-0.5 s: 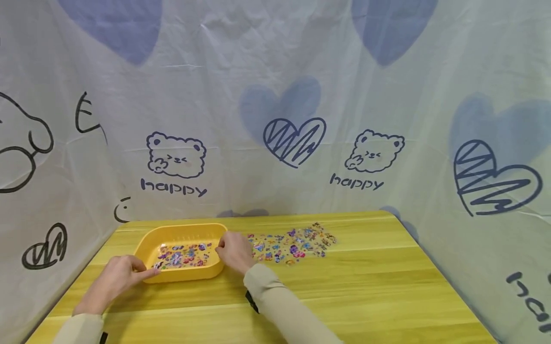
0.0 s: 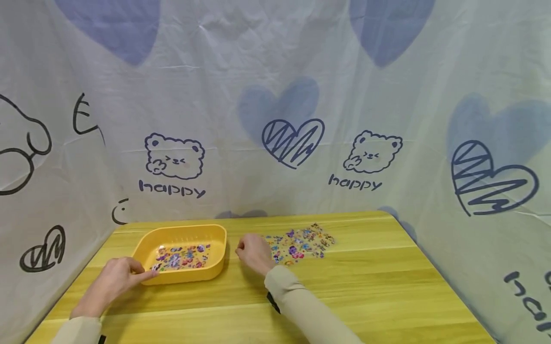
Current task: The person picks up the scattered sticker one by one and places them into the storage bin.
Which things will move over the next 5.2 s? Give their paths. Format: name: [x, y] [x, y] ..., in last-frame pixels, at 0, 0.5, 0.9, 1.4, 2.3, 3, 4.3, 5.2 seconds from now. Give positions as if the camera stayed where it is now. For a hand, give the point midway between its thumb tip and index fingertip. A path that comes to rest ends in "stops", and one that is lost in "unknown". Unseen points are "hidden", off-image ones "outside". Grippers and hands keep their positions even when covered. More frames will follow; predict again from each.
clear sticker sheet with brown figures: [316, 236] [316, 236] [316, 236] [316, 236] [316, 236] [320, 237] [334, 232] [333, 220]
right hand: [238, 247] [269, 247] [279, 248] [296, 244] [328, 236] [331, 242] [346, 225] [349, 215]

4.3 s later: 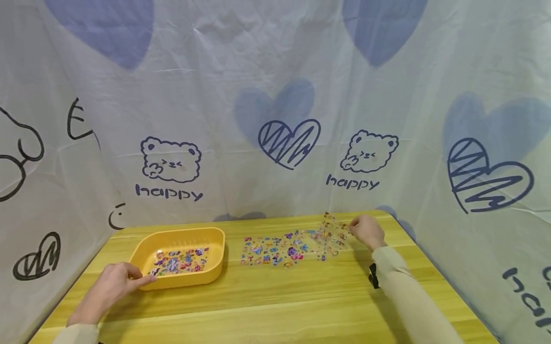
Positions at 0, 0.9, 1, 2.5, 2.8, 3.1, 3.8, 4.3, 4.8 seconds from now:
clear sticker sheet with brown figures: [332, 232] [331, 220] [328, 221] [253, 223] [240, 223] [226, 224] [191, 236] [192, 252] [191, 259]
right hand: [345, 225] [347, 215] [345, 216] [273, 219] [261, 220] [251, 218] [217, 222] [213, 231] [214, 233]

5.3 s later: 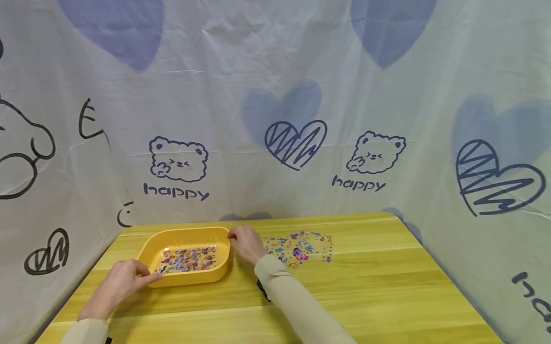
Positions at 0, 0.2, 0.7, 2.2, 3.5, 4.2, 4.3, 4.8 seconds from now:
clear sticker sheet with pale blue figures: [315, 246] [315, 246] [315, 246] [315, 246] [323, 245] [333, 248] [334, 246] [334, 234]
right hand: [230, 234] [236, 235] [259, 240] [322, 240] [331, 242] [342, 236] [343, 234] [346, 222]

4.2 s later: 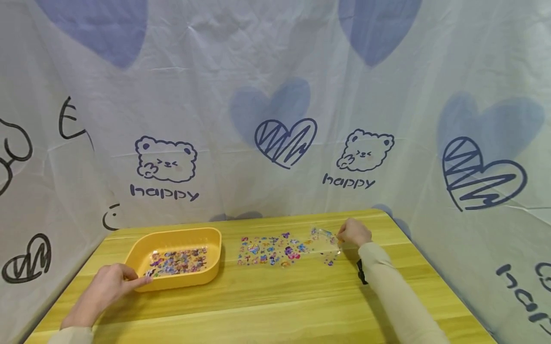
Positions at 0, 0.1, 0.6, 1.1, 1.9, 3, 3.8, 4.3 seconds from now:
clear sticker sheet with pale blue figures: [324, 246] [325, 244] [325, 232] [311, 224] [275, 226] [200, 231] [180, 249] [183, 257]
right hand: [333, 234] [335, 232] [337, 220] [327, 212] [292, 214] [225, 216] [204, 227] [203, 237]

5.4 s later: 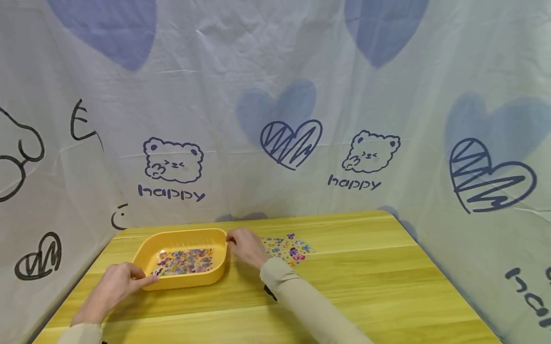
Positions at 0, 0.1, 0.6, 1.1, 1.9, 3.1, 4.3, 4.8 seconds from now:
clear sticker sheet with purple and pink figures: [294, 249] [294, 249] [294, 249] [294, 249] [294, 249] [295, 248] [297, 249] [307, 239]
right hand: [227, 237] [229, 237] [239, 242] [265, 245] [298, 246] [306, 248] [315, 247] [320, 232]

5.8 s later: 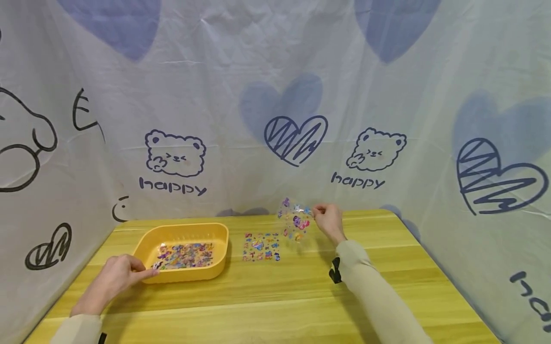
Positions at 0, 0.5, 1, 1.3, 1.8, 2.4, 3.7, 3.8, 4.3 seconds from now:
clear sticker sheet with purple and pink figures: [294, 220] [266, 224] [241, 219] [229, 219] [204, 228] [193, 248] [196, 254] stops
right hand: [309, 209] [283, 208] [261, 204] [248, 204] [225, 214] [215, 228] [244, 225] [249, 226] [267, 236]

